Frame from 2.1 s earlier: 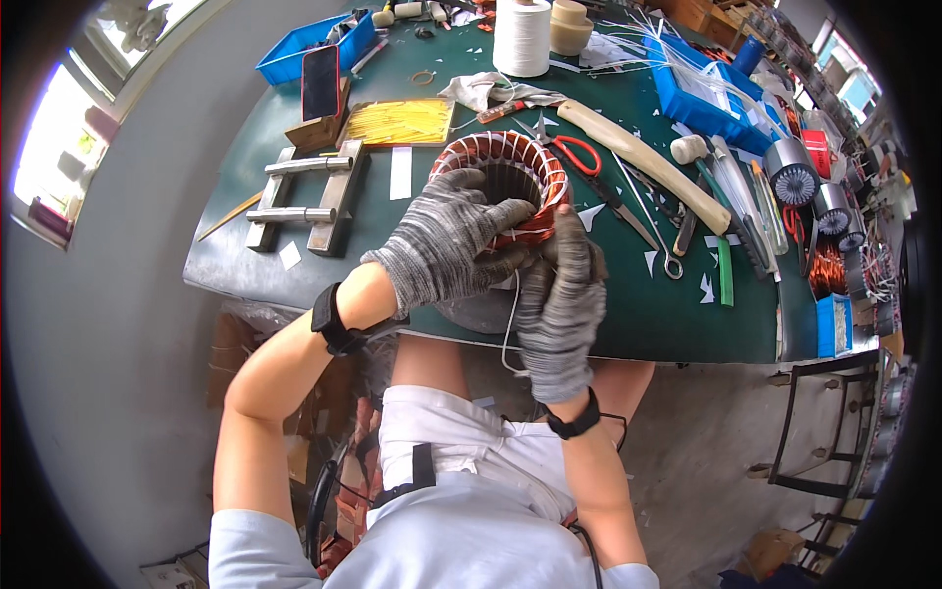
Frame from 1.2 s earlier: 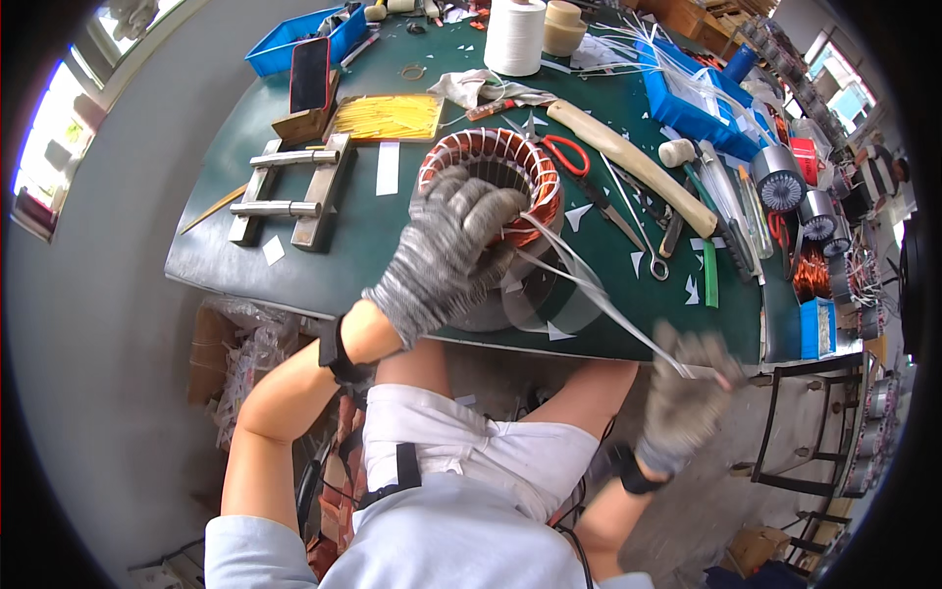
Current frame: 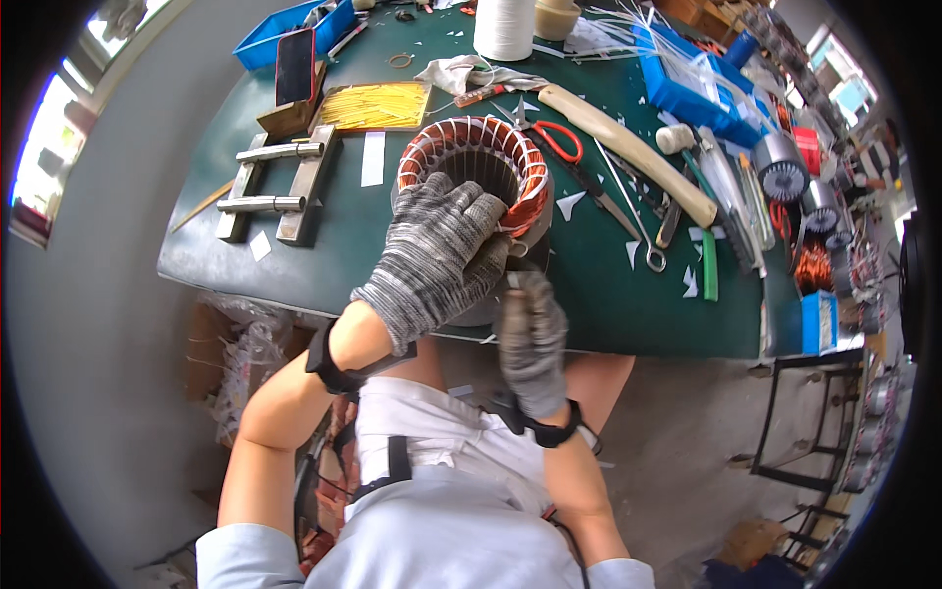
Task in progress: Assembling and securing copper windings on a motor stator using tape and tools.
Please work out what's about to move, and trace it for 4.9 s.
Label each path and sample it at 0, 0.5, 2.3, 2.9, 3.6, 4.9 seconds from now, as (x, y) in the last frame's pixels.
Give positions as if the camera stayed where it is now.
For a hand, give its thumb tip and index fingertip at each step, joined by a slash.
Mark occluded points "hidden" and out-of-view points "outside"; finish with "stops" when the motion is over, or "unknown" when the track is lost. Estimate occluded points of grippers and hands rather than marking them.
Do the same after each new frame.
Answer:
motor stator with copper windings: (474, 183) (482, 189) (465, 181) (477, 185) (469, 192) (452, 192)
white lacing tape: (493, 336) (505, 340) (536, 260) (473, 333) (479, 330) (584, 300)
metal lacing needle: (511, 280) hidden (498, 290) (511, 281) (524, 272) (653, 375)
left hand: (495, 246)/(495, 211) (473, 243)/(488, 213) (484, 265)/(510, 238) (501, 243)/(500, 185) (463, 255)/(481, 202) (487, 279)/(481, 226)
right hand: (515, 306)/(513, 289) (590, 342)/(594, 308) (512, 238)/(515, 185) (522, 292)/(504, 277) (541, 291)/(556, 243) (701, 376)/(696, 369)

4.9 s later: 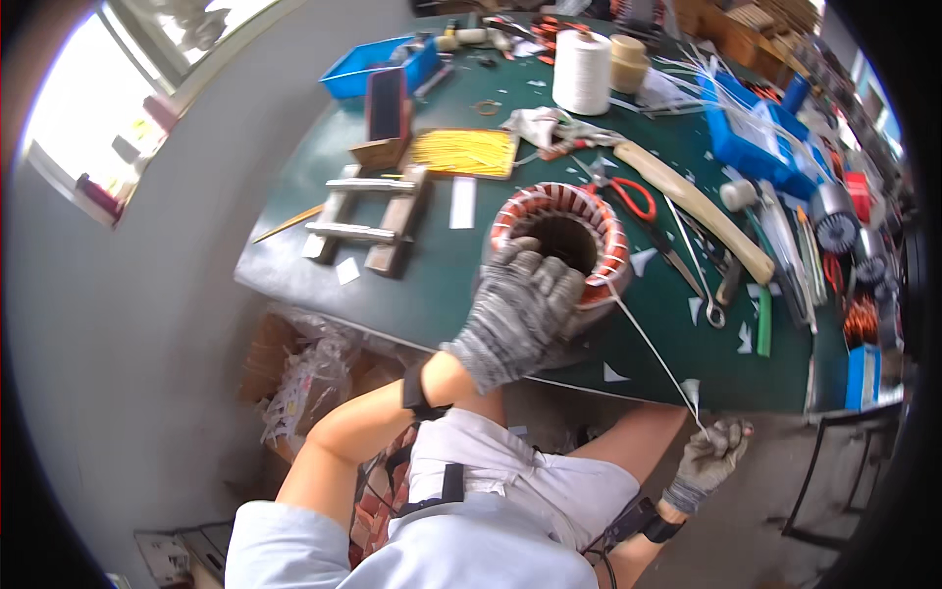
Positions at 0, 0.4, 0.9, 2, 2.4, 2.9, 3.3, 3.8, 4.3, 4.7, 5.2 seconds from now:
motor stator with copper windings: (558, 247) (565, 250) (575, 251) (557, 247) (572, 250) (562, 253) (572, 250) (578, 251) (561, 239) (562, 238) (551, 246)
white lacing tape: (655, 356) (634, 299) hidden (562, 369) (600, 346) (636, 322) (637, 308) (622, 360) (596, 341) (572, 324) (547, 307)
left hand: (578, 327)/(579, 281) (592, 315)/(592, 278) (596, 310)/(592, 269) (606, 296)/(615, 241) (599, 290)/(600, 272) (622, 284)/(610, 227) (612, 299)/(598, 281) (609, 300)/(600, 279) (574, 278)/(588, 255) (550, 286)/(556, 254) (534, 292)/(545, 259)
right hand: (747, 435)/(743, 428) (656, 328)/(654, 314) (617, 349)/(633, 314) (640, 340)/(653, 304) (591, 310)/(636, 275) (677, 275)/(680, 244) (651, 309)/(657, 278) (724, 377)/(722, 361) (604, 280)/(613, 279) (573, 269)/(563, 224) (549, 317)/(568, 296)

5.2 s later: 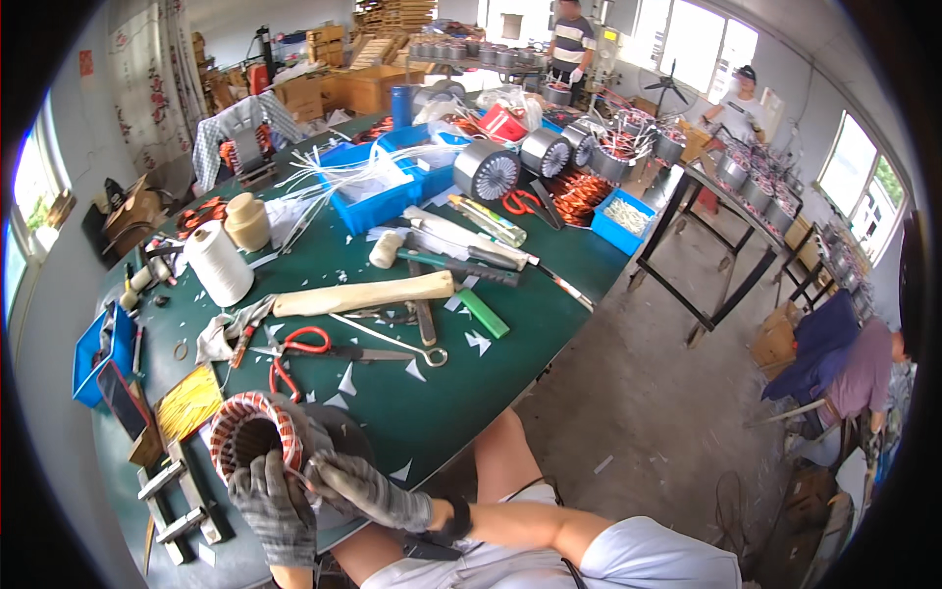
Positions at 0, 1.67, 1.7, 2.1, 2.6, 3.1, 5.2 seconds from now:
white lacing tape: (306, 483) (321, 478) (316, 481) (329, 446) (333, 438) (315, 463) (364, 468)
left hand: (291, 480)/(273, 455) (293, 462)/(234, 416) (293, 459)/(222, 412) (308, 464)/(288, 443) (296, 462)/(283, 441) (287, 473)/(276, 452) (277, 467)/(266, 456)
right hand: (317, 485)/(307, 465) (301, 432)/(282, 408) (290, 430)/(271, 410) (365, 472)/(354, 466) (364, 452)/(355, 444) (349, 463)/(343, 455) (538, 370)/(547, 368)

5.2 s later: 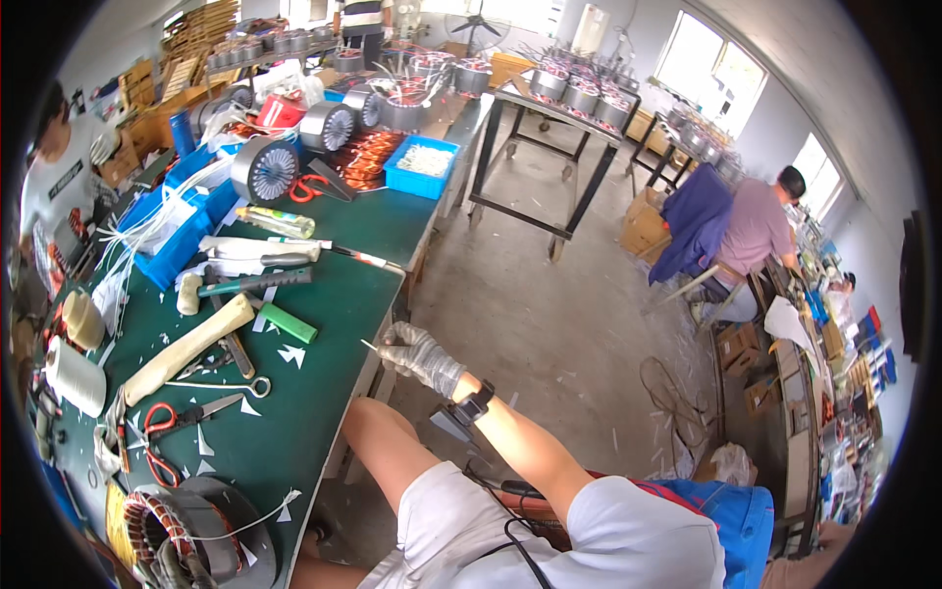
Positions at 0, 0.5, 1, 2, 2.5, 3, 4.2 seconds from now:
white lacing tape: (247, 526) (247, 526) (247, 526) hidden hidden (210, 505) (160, 516)
left hand: (189, 549)/(178, 542) (187, 538)/(174, 528) (186, 536)/(175, 527) (189, 545)/(172, 535) (202, 534)/(179, 519) (213, 526)/(193, 538) (213, 539)/(185, 514)
right hand: (380, 351)/(389, 346) (377, 332)/(384, 331) (388, 332)/(388, 324) (202, 544)/(168, 535) outside (208, 511)/(213, 503) (139, 506)/(150, 501)

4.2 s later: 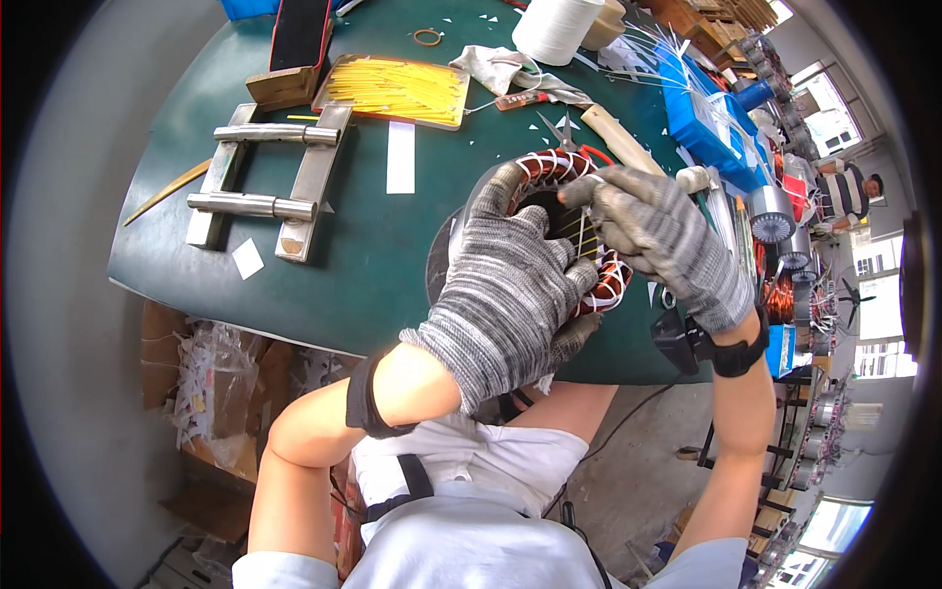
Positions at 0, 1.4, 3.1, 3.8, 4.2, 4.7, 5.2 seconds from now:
motor stator with copper windings: (545, 236) (564, 229) (540, 233) (572, 250) (565, 244) (568, 256) (568, 256)
white lacing tape: (581, 233) (613, 292) (625, 315) (610, 322) (612, 333) stops
red lighter: (520, 100) (520, 100) (520, 100) (520, 100) (520, 100) (507, 109) (628, 112)
left hand: (581, 318)/(584, 266) (575, 287)/(567, 265) (595, 291)/(576, 273) (557, 305)/(568, 290) (549, 309)/(561, 284) (422, 315)/(422, 288) (538, 345)/(558, 336)
right hand: (597, 203)/(572, 202) (641, 306)/(637, 307) (653, 345)/(655, 346) (671, 342)/(661, 334) (691, 349)/(695, 340) (513, 100)/(503, 96) (613, 137)/(614, 118)

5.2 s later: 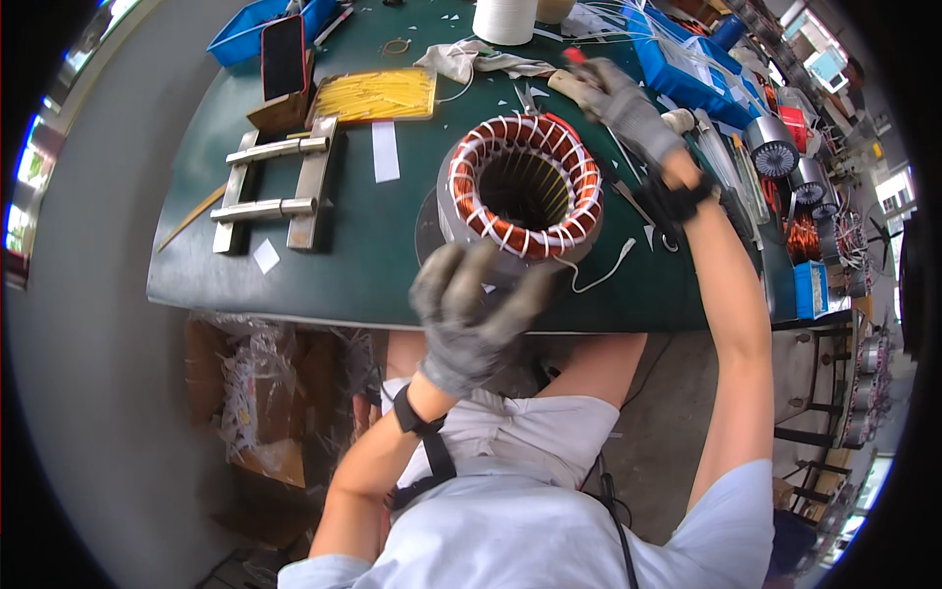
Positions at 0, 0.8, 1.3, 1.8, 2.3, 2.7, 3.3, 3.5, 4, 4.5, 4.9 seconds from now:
white lacing tape: (601, 278) (550, 275) (540, 282) (557, 277) hidden hidden hidden hidden hidden hidden hidden
red lighter: (578, 62) (589, 267) (595, 272) (601, 276) (606, 278) (619, 287) (658, 246) (622, 230) hidden hidden hidden
red-handled scissors: (545, 118) (545, 118) (545, 118) (545, 118) (545, 118) (545, 118) (545, 118) (548, 117) (554, 118) (680, 137) (628, 171)
left hand: (521, 294)/(532, 278) (555, 315)/(546, 284) (550, 314)/(535, 286) (565, 334)/(576, 316) (318, 369)/(304, 324) (541, 281)/(524, 211) (435, 235)/(481, 200) (496, 271)/(527, 255) (498, 234)/(491, 179) (555, 261)/(522, 224) (503, 222)/(504, 187)
right hand: (575, 90)/(575, 73) (562, 264)/(590, 224) (564, 270)/(583, 211) (563, 267)/(583, 213) (563, 268)/(586, 211) (556, 266)/(575, 207) (642, 236)/(653, 230) (562, 149)/(563, 133) (559, 142)/(554, 119) (703, 165)/(689, 114) (720, 238)/(669, 179)

